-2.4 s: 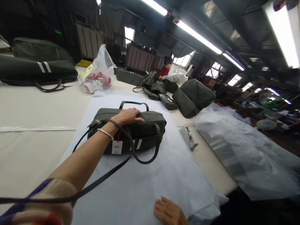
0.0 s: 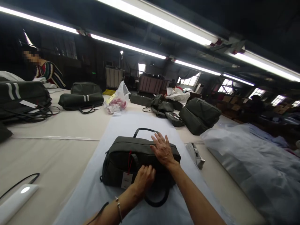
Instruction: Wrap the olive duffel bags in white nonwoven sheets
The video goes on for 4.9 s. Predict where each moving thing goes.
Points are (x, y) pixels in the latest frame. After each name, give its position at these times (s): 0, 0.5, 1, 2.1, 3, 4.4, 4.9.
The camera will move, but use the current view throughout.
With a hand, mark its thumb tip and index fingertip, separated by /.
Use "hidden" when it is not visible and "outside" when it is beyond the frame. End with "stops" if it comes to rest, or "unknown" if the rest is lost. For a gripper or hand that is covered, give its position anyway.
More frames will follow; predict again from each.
olive duffel bag with white stripes: (140, 162) (140, 165) (145, 168) (140, 167) (141, 166) hidden hidden
left hand: (151, 173)/(152, 174) (153, 177)/(152, 175) (144, 123)/(143, 123) (143, 149)/(146, 144) (129, 122)/(129, 118) unknown
right hand: (151, 146)/(151, 138) (151, 149)/(150, 143) (159, 187)/(157, 180) (156, 142)/(158, 143) (148, 151)/(138, 152) (148, 124)/(151, 123) (149, 126)/(148, 126)

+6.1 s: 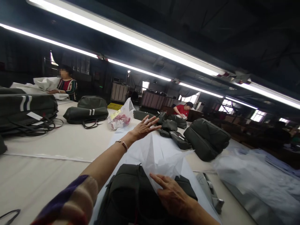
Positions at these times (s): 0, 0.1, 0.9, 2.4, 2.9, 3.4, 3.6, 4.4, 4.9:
white nonwoven sheet: (157, 159) (159, 161) (152, 167) (142, 197) (144, 196) (144, 190) (143, 189) (141, 187) (141, 187)
left hand: (146, 129)/(156, 126) (152, 132)/(158, 135) (116, 162)/(120, 162) (73, 212)/(82, 211) (149, 173)/(155, 161) (156, 215)/(171, 195) (157, 218)/(171, 195) (171, 219)/(184, 203) outside/(188, 206)
right hand: (164, 198)/(160, 198) (163, 198)/(159, 197) (179, 167)/(175, 158) outside outside (198, 188)/(192, 179) (178, 185)/(178, 173) (183, 208)/(180, 207) (181, 211)/(187, 209)

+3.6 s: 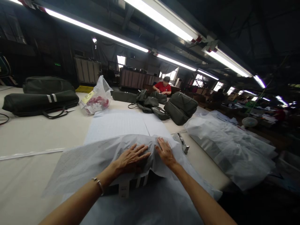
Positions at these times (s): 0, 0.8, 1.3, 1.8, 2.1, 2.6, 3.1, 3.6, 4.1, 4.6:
white nonwoven sheet: (127, 156) (125, 155) (125, 156) (124, 156) (125, 157) (125, 187) (124, 200) (126, 201) (127, 201) (137, 177)
left hand: (141, 171)/(150, 153) (151, 168)/(160, 155) (152, 172)/(163, 156) (153, 171)/(163, 162) (153, 169)/(159, 166) stops
right hand: (157, 146)/(157, 138) (160, 159)/(158, 159) (159, 161)/(163, 159) (160, 172)/(156, 169) (159, 181)/(154, 172) outside outside outside outside (169, 156)/(169, 161)

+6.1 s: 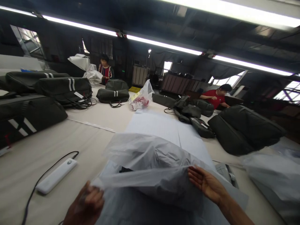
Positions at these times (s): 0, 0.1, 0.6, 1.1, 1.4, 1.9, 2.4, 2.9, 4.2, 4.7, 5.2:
white nonwoven sheet: (152, 172) (153, 169) (157, 170) (163, 168) (164, 166) (166, 165) (167, 165) (170, 167) (179, 166) (181, 166) (184, 162)
left hand: (89, 189)/(93, 182) (91, 157)/(96, 152) (164, 162)/(166, 153) (167, 146)/(168, 145) (187, 162)/(186, 157) (188, 159)/(188, 159) (189, 160)/(192, 156) (190, 160)/(191, 159) (189, 160)/(188, 159) (190, 162)/(191, 160) (192, 162)/(191, 160)
right hand: (192, 168)/(192, 168) (192, 167)/(192, 168) (193, 164)/(191, 166) (195, 164)/(191, 164) (194, 165)/(190, 164) (195, 165)/(192, 164) (193, 164)/(192, 158) (237, 210)/(232, 209) (250, 198)/(238, 193) (228, 177)/(227, 183) (216, 176)/(212, 169)

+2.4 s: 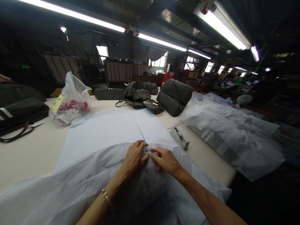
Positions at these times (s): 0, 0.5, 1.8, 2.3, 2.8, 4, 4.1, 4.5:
white nonwoven sheet: (124, 181) (129, 179) (139, 168) (140, 169) (139, 166) (144, 165) (143, 163) (142, 163)
left hand: (146, 154)/(147, 147) (146, 154)/(148, 151) (146, 154)/(146, 151) (148, 156)/(148, 152) (149, 154)/(148, 152) (144, 156)/(144, 153) stops
right hand: (150, 157)/(148, 150) (188, 169)/(185, 168) (191, 149)/(185, 149) (177, 145)/(178, 149) (168, 157)/(164, 153) unknown

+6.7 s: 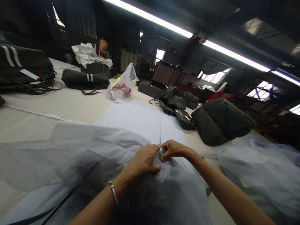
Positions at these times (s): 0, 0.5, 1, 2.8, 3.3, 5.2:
white nonwoven sheet: (129, 174) (120, 173) (100, 172) (97, 166) (101, 167) hidden
left hand: (159, 167)/(164, 146) (160, 180)/(162, 153) (57, 131)/(65, 128) (57, 149)/(67, 145) (71, 162)/(76, 153) unknown
right hand: (164, 162)/(169, 155) (167, 168)/(169, 161) (93, 160)/(103, 140) (98, 137)/(100, 139) (98, 137)/(100, 137) unknown

